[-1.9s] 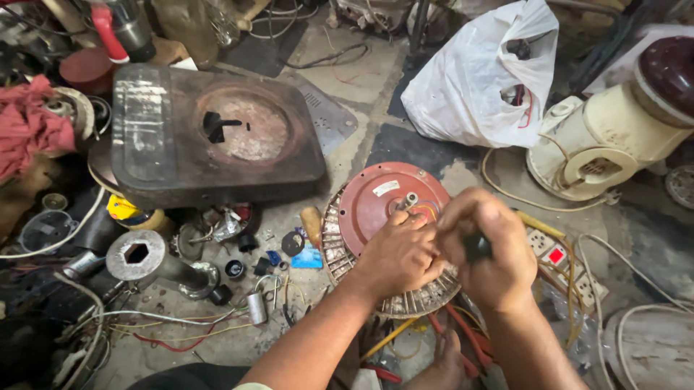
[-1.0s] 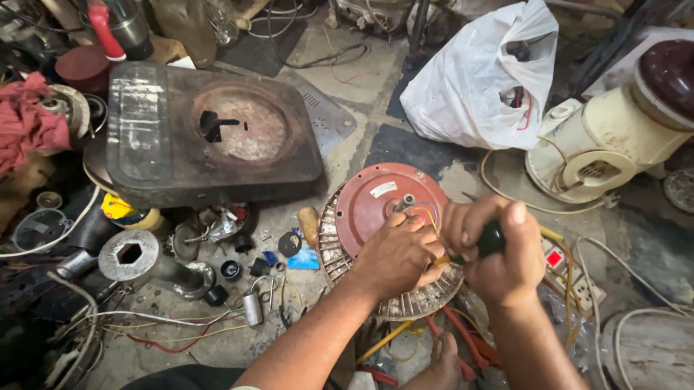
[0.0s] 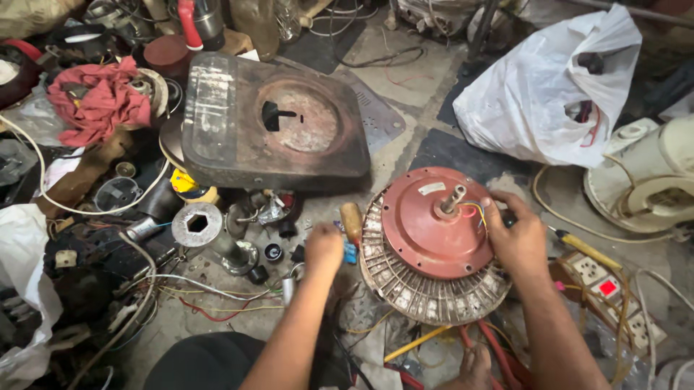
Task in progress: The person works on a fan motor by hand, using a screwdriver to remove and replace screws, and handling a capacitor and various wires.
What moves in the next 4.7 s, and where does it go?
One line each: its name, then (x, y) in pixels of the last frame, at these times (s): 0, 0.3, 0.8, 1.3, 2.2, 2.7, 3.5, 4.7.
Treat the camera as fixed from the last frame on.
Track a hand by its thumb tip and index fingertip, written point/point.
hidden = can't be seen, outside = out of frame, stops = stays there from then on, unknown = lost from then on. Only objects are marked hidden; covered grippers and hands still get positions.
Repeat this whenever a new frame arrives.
green-handled screwdriver with yellow shaft: (507, 218) (508, 214) (503, 218) (513, 215) (568, 290) (570, 236) (565, 229) (522, 222)
round fan motor with red cover: (437, 238) (437, 238) (437, 238) (437, 238) (446, 234) (439, 222) stops
left hand: (329, 221)/(334, 224) (358, 250)/(350, 258) (318, 192)/(308, 201) (277, 252)/(278, 251) (410, 191)/(397, 169) (464, 265)/(476, 243) (503, 245)/(499, 237) (493, 239)/(492, 234)
right hand: (484, 202)/(493, 193) (485, 201)/(494, 193) (483, 200)/(489, 191) (491, 201)/(494, 188) (541, 220)/(536, 214) (655, 198)/(636, 191) (640, 203)/(608, 190) (591, 173)/(554, 206)

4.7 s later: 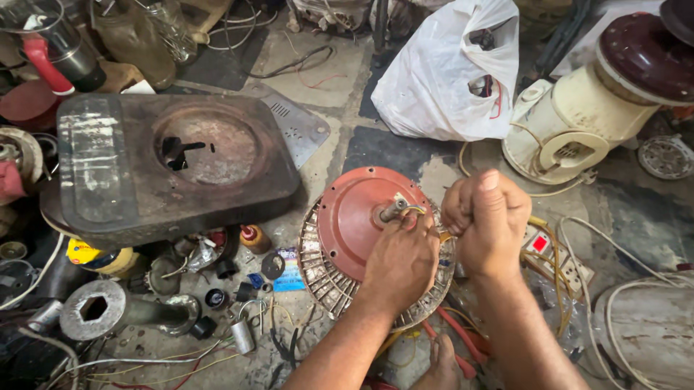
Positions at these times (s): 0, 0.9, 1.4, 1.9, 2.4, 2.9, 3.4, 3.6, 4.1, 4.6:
green-handled screwdriver with yellow shaft: (448, 234) (493, 232) (488, 225) (474, 230) (466, 232) (473, 227) (468, 231) (484, 232) (488, 242) (501, 235)
left hand: (431, 245)/(430, 239) (436, 248)/(431, 227) (438, 242)/(431, 226) (441, 241)/(431, 223) (443, 243)/(430, 228) (441, 245)/(429, 228) (444, 242)/(430, 226) (443, 243)/(430, 227) stops
right hand: (497, 175)/(474, 210) (546, 177)/(488, 205) (539, 171)/(479, 195) (529, 167)/(474, 193) (525, 183)/(467, 204) (527, 173)/(482, 185) (514, 184)/(464, 202) (509, 185)/(462, 197) (532, 190)/(485, 207) (570, 196)/(531, 197)

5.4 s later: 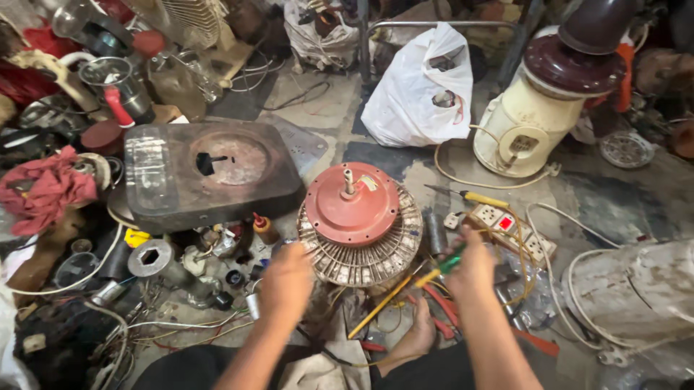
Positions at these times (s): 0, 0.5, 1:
green-handled screwdriver with yellow shaft: (440, 269) (386, 307) (386, 307)
left hand: (311, 258)/(313, 250) (250, 281)/(250, 279) (321, 238)/(304, 217)
right hand: (466, 229)/(462, 233) (404, 274)/(408, 270) (438, 281)/(438, 274)

